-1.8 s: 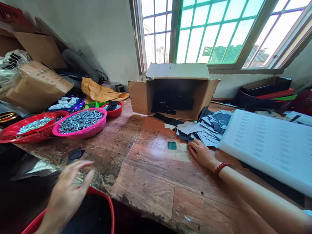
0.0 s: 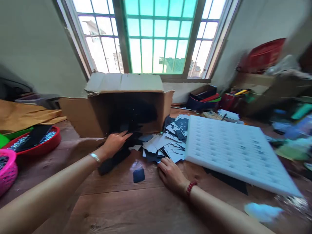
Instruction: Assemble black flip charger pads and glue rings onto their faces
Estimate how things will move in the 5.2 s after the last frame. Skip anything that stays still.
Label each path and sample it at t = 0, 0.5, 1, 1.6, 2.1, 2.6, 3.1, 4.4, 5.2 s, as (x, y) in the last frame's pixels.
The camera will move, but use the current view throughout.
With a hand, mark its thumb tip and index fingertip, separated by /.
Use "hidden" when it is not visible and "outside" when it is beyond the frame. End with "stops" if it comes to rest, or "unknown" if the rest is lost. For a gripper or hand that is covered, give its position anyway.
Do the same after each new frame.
black flip charger pad: hidden hidden (104, 202) (113, 195) stops
black flip charger pad: hidden (144, 221) (147, 233) (147, 233) (147, 233) (147, 233) (147, 233) (91, 231) outside
black flip charger pad: hidden hidden (73, 229) (74, 231) outside outside outside outside outside
black flip charger pad: hidden hidden hidden (119, 157) (186, 210) (215, 227) outside outside outside
black flip charger pad: hidden hidden (127, 217) (127, 217) (127, 217) (127, 217) (127, 217) outside (226, 225)
left hand: (125, 141)/(132, 134) (104, 217)/(123, 210) outside outside/(84, 216) (74, 233)/(69, 222) outside/(167, 232) outside outside/(110, 223) outside
right hand: (160, 168)/(159, 173) (161, 169)/(160, 172) (133, 157)/(129, 155) (132, 160)/(130, 158) (192, 219)/(186, 194) outside/(212, 226) outside/(199, 218) outside (235, 233)/(224, 208)

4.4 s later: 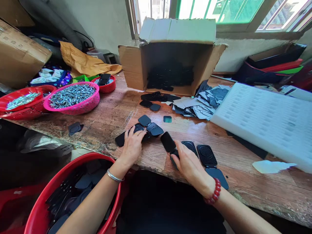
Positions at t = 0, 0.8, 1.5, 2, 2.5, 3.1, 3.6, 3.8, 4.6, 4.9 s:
black flip charger pad: (124, 136) (124, 136) (124, 136) (124, 136) (131, 131) (132, 128) (149, 141) (151, 139) (144, 142) (142, 144)
black flip charger pad: (149, 125) (149, 125) (149, 125) (149, 125) (148, 124) (152, 156) (153, 156) (153, 156) (157, 149) (158, 146)
black flip charger pad: (138, 132) (157, 153) (174, 153) (174, 158) (174, 159) (174, 159) (174, 159) (174, 159) (175, 153) (173, 158)
black flip charger pad: (191, 155) (191, 155) (193, 161) (191, 161) (191, 161) (191, 161) (191, 161) (191, 156) (192, 159) (192, 159)
black flip charger pad: (171, 149) (229, 162) (225, 164) (225, 165) (223, 162) (223, 162) (225, 173) (227, 169) (227, 169) (224, 166)
left hand: (139, 141)/(148, 133) (152, 144)/(160, 141) (192, 170)/(191, 153) (177, 154)/(176, 140) (133, 134)/(129, 128) (132, 130)/(133, 129) (139, 140)/(145, 139) (150, 146)/(154, 138) (148, 146)/(148, 139) (169, 166)/(173, 149)
right hand: (174, 154)/(171, 143) (234, 165)/(232, 155) (222, 172)/(216, 158) (219, 166)/(214, 156) (154, 132)/(155, 128) (167, 145)/(153, 143) (209, 156)/(200, 152) (186, 170)/(179, 160) (163, 162)/(161, 149) (218, 168)/(215, 154)

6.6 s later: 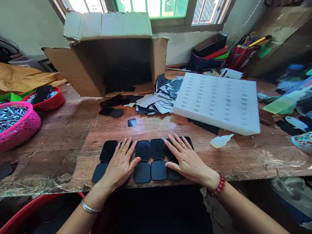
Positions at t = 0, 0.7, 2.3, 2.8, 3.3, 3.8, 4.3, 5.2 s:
small white glue bottle: (220, 141) (220, 141) (220, 141) (224, 139) (209, 145) (201, 135) (195, 132) (196, 131)
right hand: (166, 163)/(164, 142) (164, 164)/(161, 143) (224, 150)/(255, 140) (222, 145)/(223, 142) (214, 145)/(213, 141) (204, 131)/(206, 130) (191, 130)/(194, 126) (191, 128)/(195, 129)

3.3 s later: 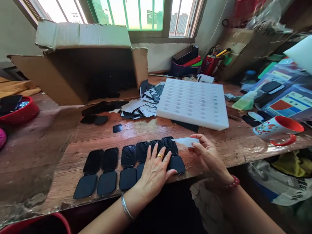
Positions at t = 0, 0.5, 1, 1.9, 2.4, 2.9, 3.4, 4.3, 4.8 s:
small white glue bottle: (188, 142) (182, 133) (176, 131) (176, 130) (175, 131) (182, 136) (171, 133) (180, 135) (163, 132)
left hand: (175, 171)/(171, 152) (177, 171)/(171, 154) (179, 172)/(171, 155) (178, 172)/(171, 154) (178, 172)/(170, 154) (177, 171)/(171, 153) (178, 171)/(171, 153) (161, 169)/(157, 153) (163, 173)/(157, 156)
right hand: (191, 141)/(191, 138) (183, 130)/(185, 129) (172, 130)/(175, 127) (172, 128)/(175, 129) (171, 129)/(175, 130) (177, 136)/(180, 138) (165, 132)/(169, 133) (178, 130)/(180, 131) (159, 128)/(162, 129)

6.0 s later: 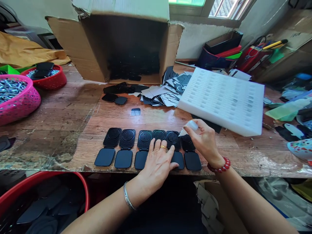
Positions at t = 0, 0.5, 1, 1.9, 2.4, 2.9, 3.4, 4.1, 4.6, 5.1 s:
small white glue bottle: (190, 127) (182, 128) (168, 119) (162, 119) (170, 130) (163, 122) (155, 119) (145, 131) (154, 120) (151, 120)
left hand: (176, 163)/(174, 146) (161, 159)/(160, 146) (164, 164)/(160, 146) (164, 164)/(160, 146) (163, 163)/(160, 146) (163, 163)/(159, 145) (146, 162)/(145, 147) (145, 162)/(145, 147) (146, 163)/(145, 147) (131, 160)/(130, 145)
right hand: (185, 126)/(187, 126) (182, 122)/(183, 125) (164, 119)/(167, 120) (157, 121)/(160, 120) (166, 128)/(169, 131) (158, 121)/(162, 124) (150, 118)/(155, 119) (140, 131)/(144, 133) (148, 123)/(152, 124) (144, 119)/(149, 122)

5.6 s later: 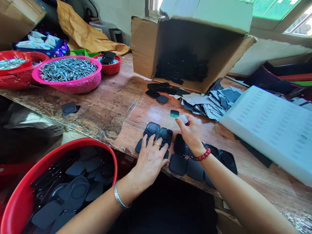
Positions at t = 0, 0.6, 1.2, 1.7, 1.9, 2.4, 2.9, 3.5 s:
small white glue bottle: (182, 120) (172, 126) (186, 121) (171, 114) (168, 114) (158, 122) (164, 113) (196, 127)
left hand: (167, 160)/(167, 145) (167, 160)/(167, 145) (167, 160)/(167, 143) (152, 150)/(152, 138) (152, 150)/(153, 137) (151, 150)/(152, 137) (149, 145)/(152, 138) (150, 148)/(152, 137)
right hand: (176, 118)/(179, 121) (167, 125)/(170, 128) (181, 120)/(184, 124) (165, 112)/(167, 114) (162, 112)/(164, 115) (153, 122)/(157, 124) (157, 115)/(161, 116) (197, 123)/(199, 124)

